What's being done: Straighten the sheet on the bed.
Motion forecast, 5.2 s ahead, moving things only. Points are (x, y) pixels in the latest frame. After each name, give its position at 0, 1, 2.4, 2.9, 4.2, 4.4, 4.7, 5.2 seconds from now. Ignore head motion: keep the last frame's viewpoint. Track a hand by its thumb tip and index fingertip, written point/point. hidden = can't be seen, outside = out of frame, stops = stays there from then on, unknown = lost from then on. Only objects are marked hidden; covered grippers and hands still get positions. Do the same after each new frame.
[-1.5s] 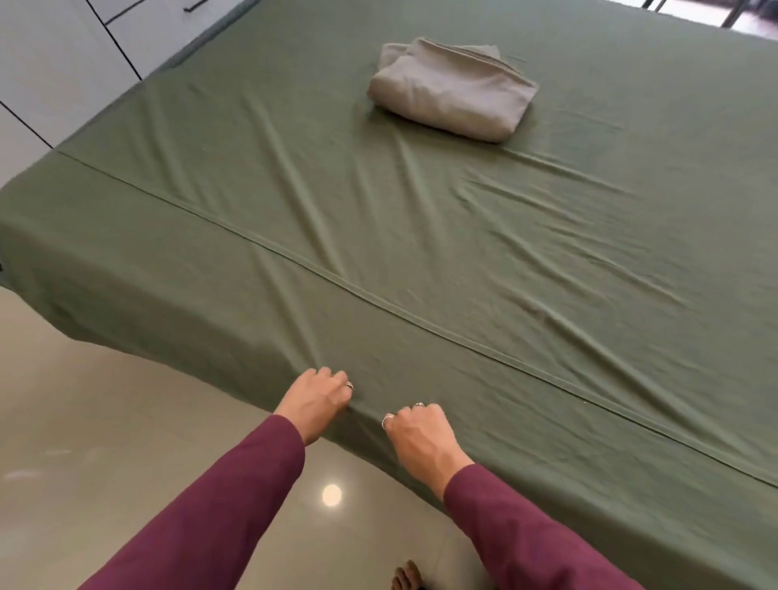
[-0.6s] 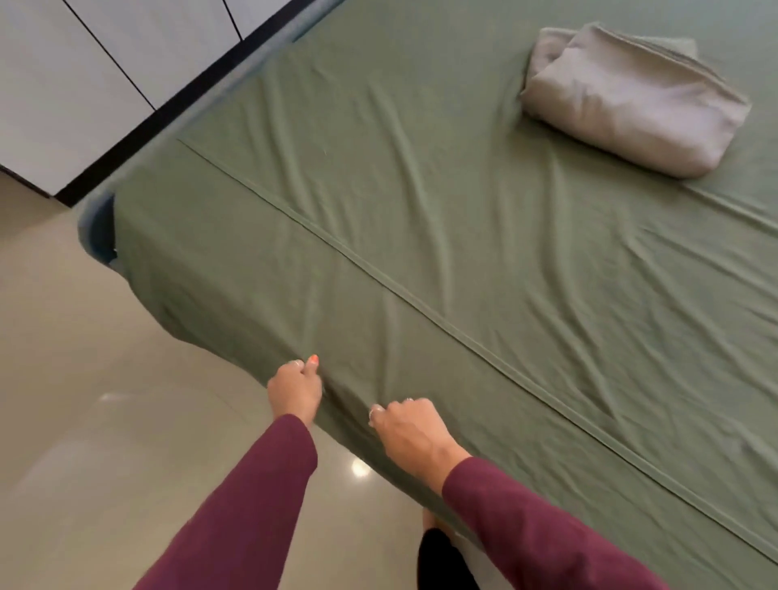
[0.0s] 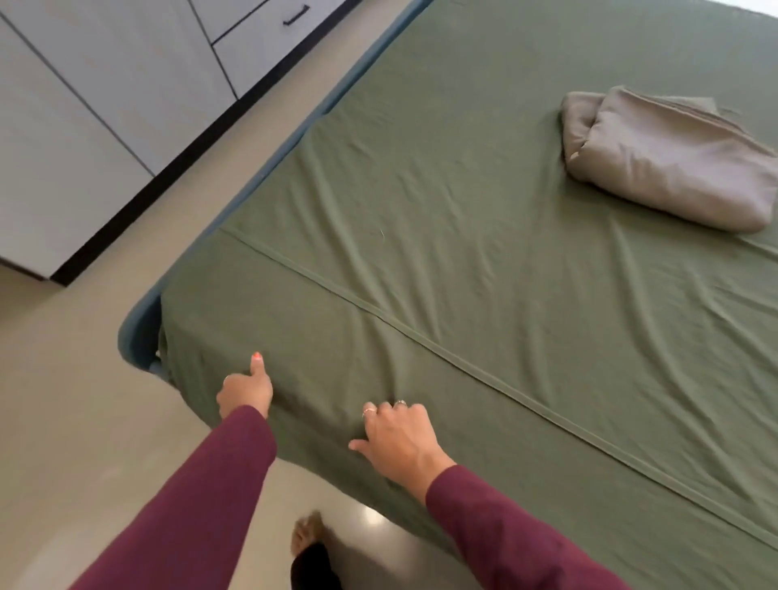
olive green bed sheet: (571, 249) (471, 218) (342, 224) (339, 216) (435, 246) (432, 263) (438, 272) (490, 254)
left hand: (254, 357)/(249, 392) (206, 348)/(205, 374) (150, 307)/(167, 302) (151, 332)/(169, 336) (167, 321)/(180, 332) (158, 324)/(172, 333) (138, 365)/(157, 361) (152, 370)/(155, 366)
right hand: (352, 434)/(372, 412) (273, 424)/(294, 419) (173, 377)/(210, 352) (176, 357)/(204, 346) (187, 443)/(198, 433) (232, 437)/(247, 437) (296, 452)/(318, 447) (297, 485)/(309, 447)

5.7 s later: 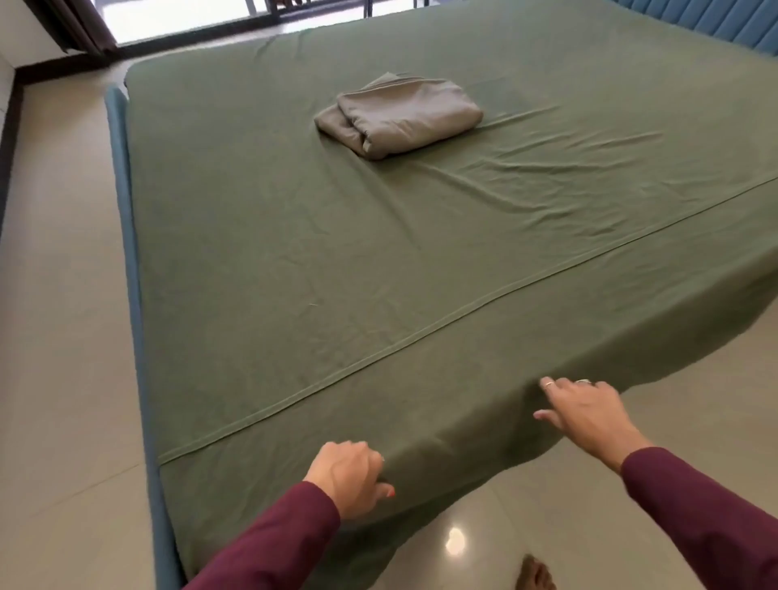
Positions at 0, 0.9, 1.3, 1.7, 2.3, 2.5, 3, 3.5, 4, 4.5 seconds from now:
olive green bed sheet: (474, 182) (547, 177) (559, 173) (559, 165) (583, 133) (574, 136) (572, 136) (454, 201) stops
left hand: (395, 480)/(370, 464) (649, 332)/(625, 315) (653, 318)/(651, 316) (657, 326)/(646, 326) (706, 271)/(702, 244) (710, 281)/(711, 265) (721, 287)/(721, 281) (764, 290)/(755, 272) outside/(766, 202) (580, 218)/(554, 214)
right hand: (537, 420)/(552, 390) (705, 278)/(713, 303) (730, 278)/(725, 300) (717, 296)/(709, 324) (773, 245)/(770, 277) (753, 248)/(760, 275) (772, 256)/outside (775, 225)/outside outside (664, 204)/(658, 207)

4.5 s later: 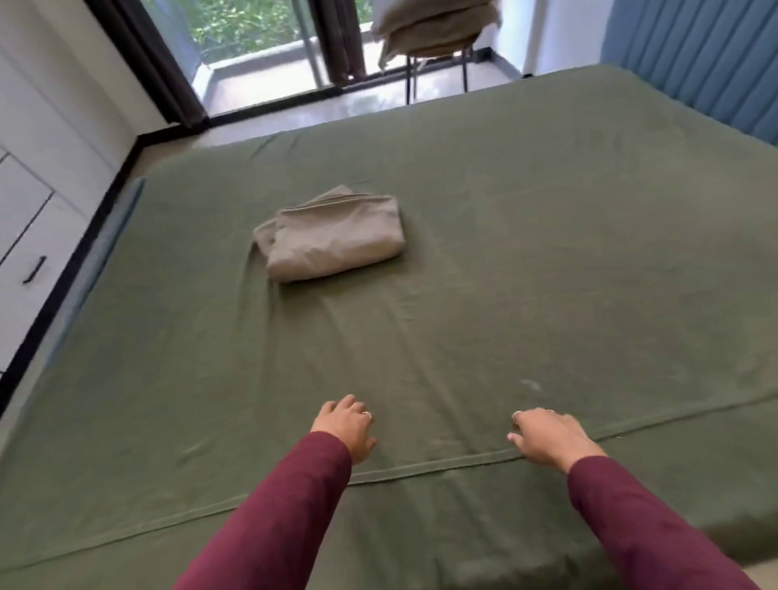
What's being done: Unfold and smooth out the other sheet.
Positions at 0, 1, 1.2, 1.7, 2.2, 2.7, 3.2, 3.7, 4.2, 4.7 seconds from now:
beige sheet: (331, 235) (331, 235) (331, 235) (339, 241) (326, 236) (344, 284) (344, 285) (331, 274) (234, 201) outside
left hand: (377, 434)/(371, 411) (258, 352)/(226, 328) (279, 330)/(243, 312) (289, 330)/(246, 316) (288, 331)/(247, 315) (289, 329)/(244, 311) (289, 331)/(244, 313) (278, 332)/(246, 311) (182, 398)/(184, 394) outside
right hand: (509, 429)/(517, 424) (290, 326)/(302, 322) (305, 281)/(309, 269) (303, 220)/(313, 204) (294, 209)/(297, 210) (296, 365)/(315, 354) (297, 361)/(316, 355) (293, 355)/(312, 355) (226, 165)/(224, 155) outside

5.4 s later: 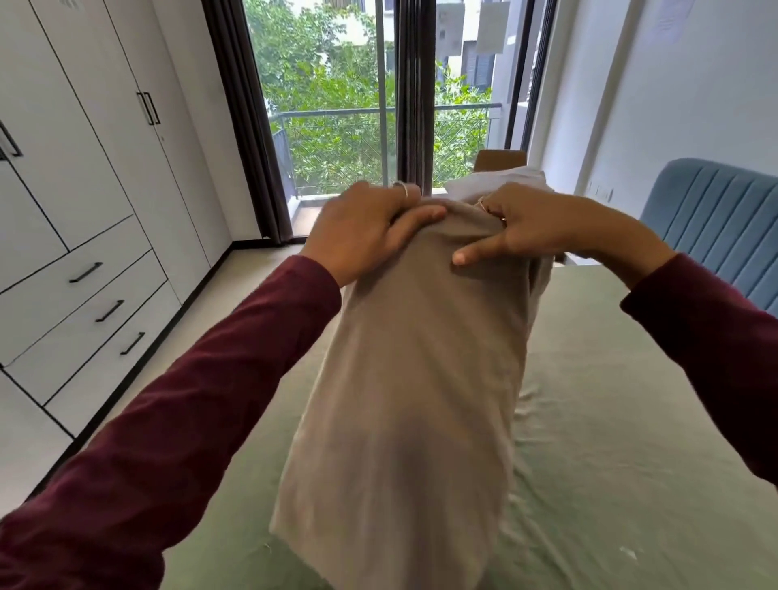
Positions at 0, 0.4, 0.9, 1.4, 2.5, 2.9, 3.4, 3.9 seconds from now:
beige sheet: (413, 395) (361, 364) (425, 443) (398, 424) (416, 379) (415, 375) (324, 302) (306, 432)
left hand: (441, 202)/(407, 227) (324, 139)/(288, 181) (315, 494)/(315, 494) (395, 200)/(404, 202) (379, 385)/(372, 378) (256, 272)/(269, 266) outside (253, 178)/(269, 156)
right hand: (449, 258)/(483, 249) (481, 185)/(479, 198) (572, 247)/(586, 248) (479, 269)/(484, 240) (404, 67)/(461, 74) (519, 118)/(568, 124) (576, 51)/(650, 85) (376, 208)/(468, 222)

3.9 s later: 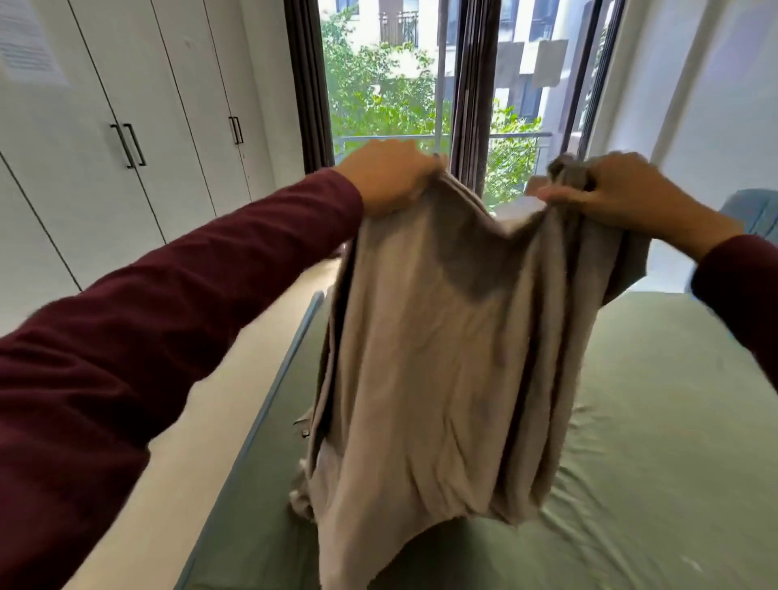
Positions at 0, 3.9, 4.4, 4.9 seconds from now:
beige sheet: (444, 365) hidden (351, 386) (353, 331)

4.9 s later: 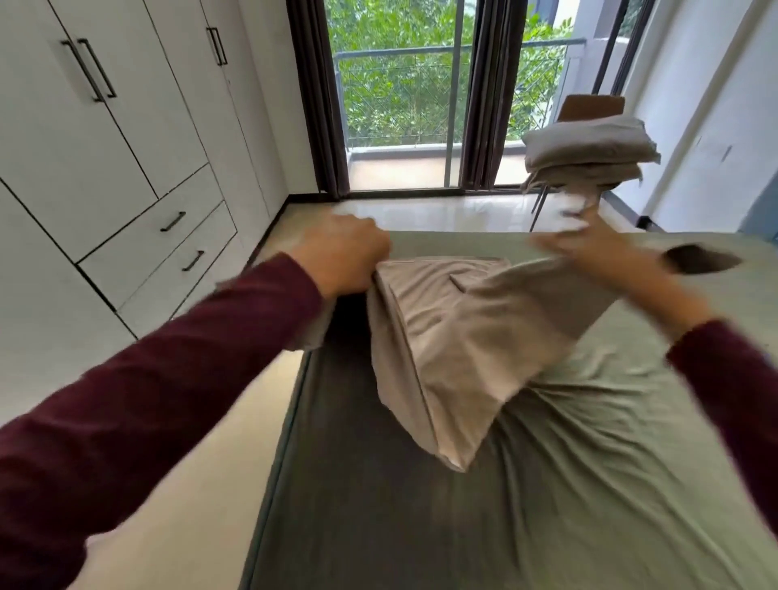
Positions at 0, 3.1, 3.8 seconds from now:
beige sheet: (462, 341) hidden (517, 370)

